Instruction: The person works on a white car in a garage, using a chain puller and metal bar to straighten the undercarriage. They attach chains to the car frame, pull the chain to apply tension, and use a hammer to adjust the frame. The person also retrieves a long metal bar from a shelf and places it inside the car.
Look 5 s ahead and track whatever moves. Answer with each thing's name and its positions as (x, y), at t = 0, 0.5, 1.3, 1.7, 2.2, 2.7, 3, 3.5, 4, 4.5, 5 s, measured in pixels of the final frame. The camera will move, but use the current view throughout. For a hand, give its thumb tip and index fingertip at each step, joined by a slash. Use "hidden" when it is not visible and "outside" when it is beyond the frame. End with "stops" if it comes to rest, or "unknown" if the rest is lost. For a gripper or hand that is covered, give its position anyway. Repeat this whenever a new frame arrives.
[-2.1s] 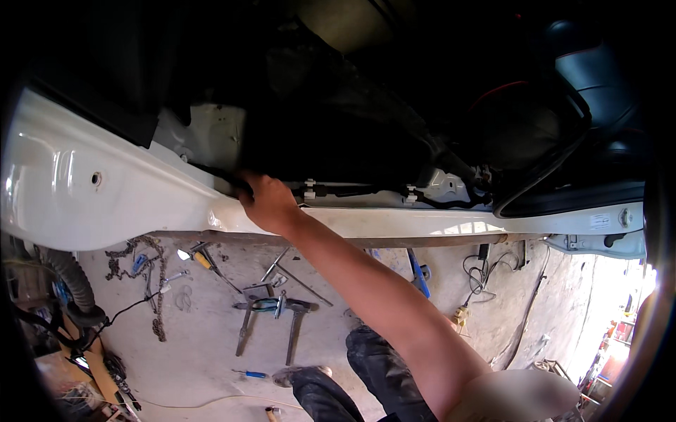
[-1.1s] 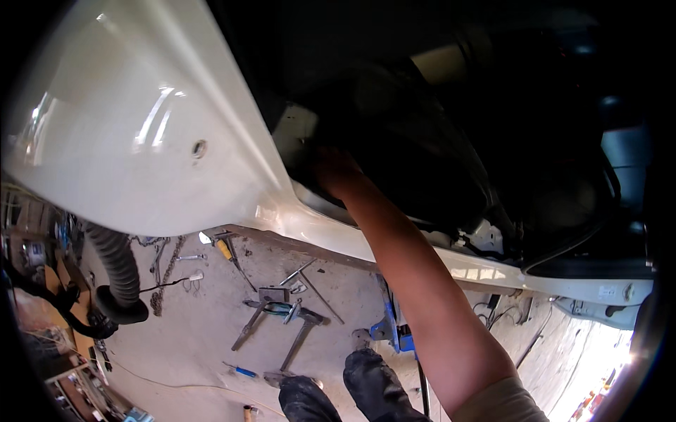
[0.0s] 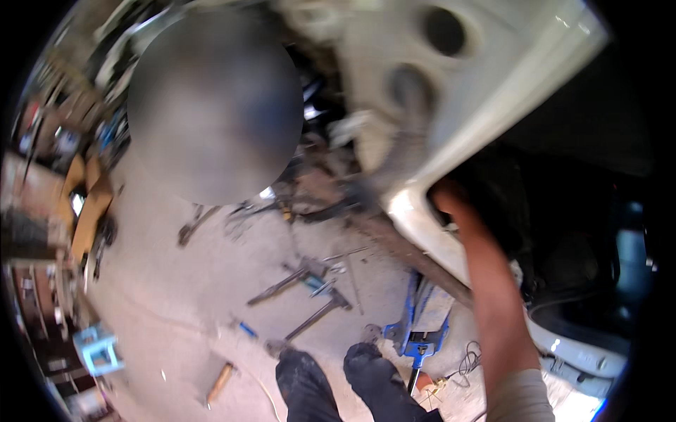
right hand: (433, 187)/(433, 181) (438, 351)/(438, 340) (210, 394)/(215, 389) (166, 421)/(168, 417) outside (138, 413)/(139, 413) outside (113, 410)/(113, 409) (92, 419)/(92, 418) unknown

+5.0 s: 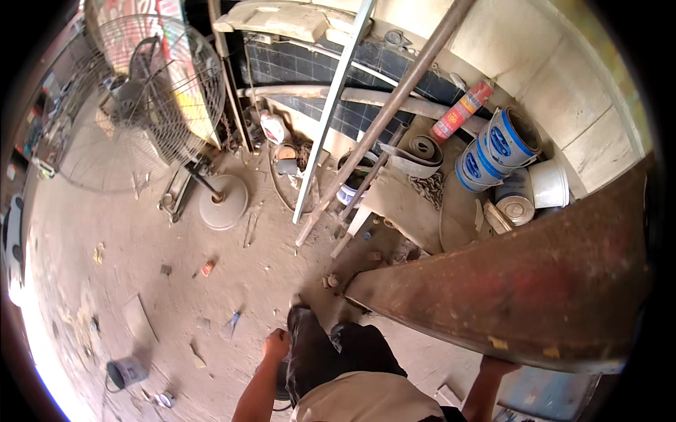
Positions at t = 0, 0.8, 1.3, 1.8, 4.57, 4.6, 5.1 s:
sledgehammer with long metal pipe handle: (370, 178) (370, 178) (361, 158) (325, 193) outside outside outside
left hand: (287, 334)/(284, 334) (401, 127)/(400, 118) (376, 146)/(376, 139) (347, 175)/(340, 181) outside outside outside
right hand: (524, 353)/(525, 332) (494, 397)/(498, 382) (485, 408)/(490, 394) (488, 406)/(494, 390) outside outside outside

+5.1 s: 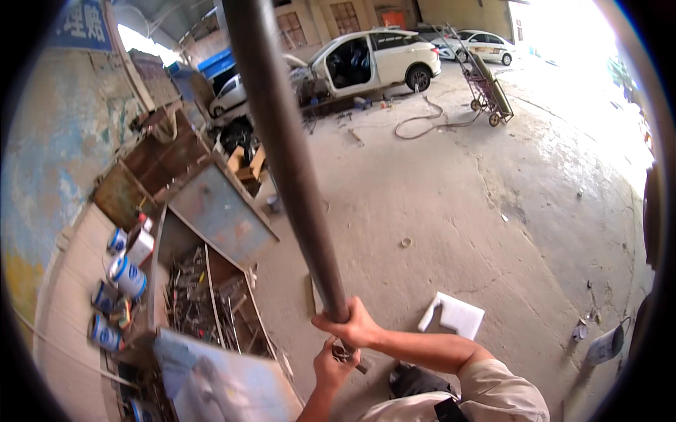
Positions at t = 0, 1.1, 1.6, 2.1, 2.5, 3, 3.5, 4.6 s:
sledgehammer with long metal pipe handle: (306, 216) (309, 140) (344, 171) (356, 177) (352, 158) (364, 122) (372, 111) (360, 91)
thin twisted wire loop: (341, 353) (302, 238) (365, 135) (431, 167) (420, 179) hidden hidden hidden
left hand: (354, 355)/(335, 345) (305, 217)/(293, 210) (319, 219)/(314, 220) (327, 199)/(324, 205) (326, 179)/(324, 184) (339, 134)/(337, 138) (347, 114)/(347, 118) (351, 96)/(351, 97)
right hand: (309, 323)/(331, 332) (304, 246)/(302, 249) (378, 147)/(377, 156) (431, 173)/(438, 176) (411, 188)/(425, 184) (356, 124)/(355, 121) (365, 114)/(365, 117) (367, 84)/(367, 86)

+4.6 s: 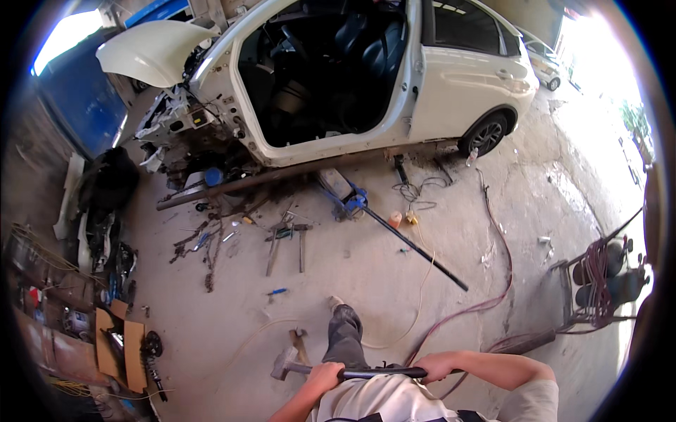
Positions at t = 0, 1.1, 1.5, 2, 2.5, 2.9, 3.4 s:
sledgehammer with long metal pipe handle: (380, 373) (352, 190) (336, 192) (307, 202) (307, 172) (322, 146) (316, 127)
left hand: (340, 375)/(339, 373) (342, 254)/(333, 255) (319, 186)/(315, 188) (297, 185)/(301, 186) (310, 183)/(314, 186) (319, 141)/(324, 145) (309, 131)/(299, 134)
right hand: (423, 384)/(420, 380) (349, 193)/(351, 196) (333, 195)/(331, 194) (302, 202)/(304, 205) (308, 109)/(309, 111) (308, 140)/(315, 151) (312, 117)/(313, 118)

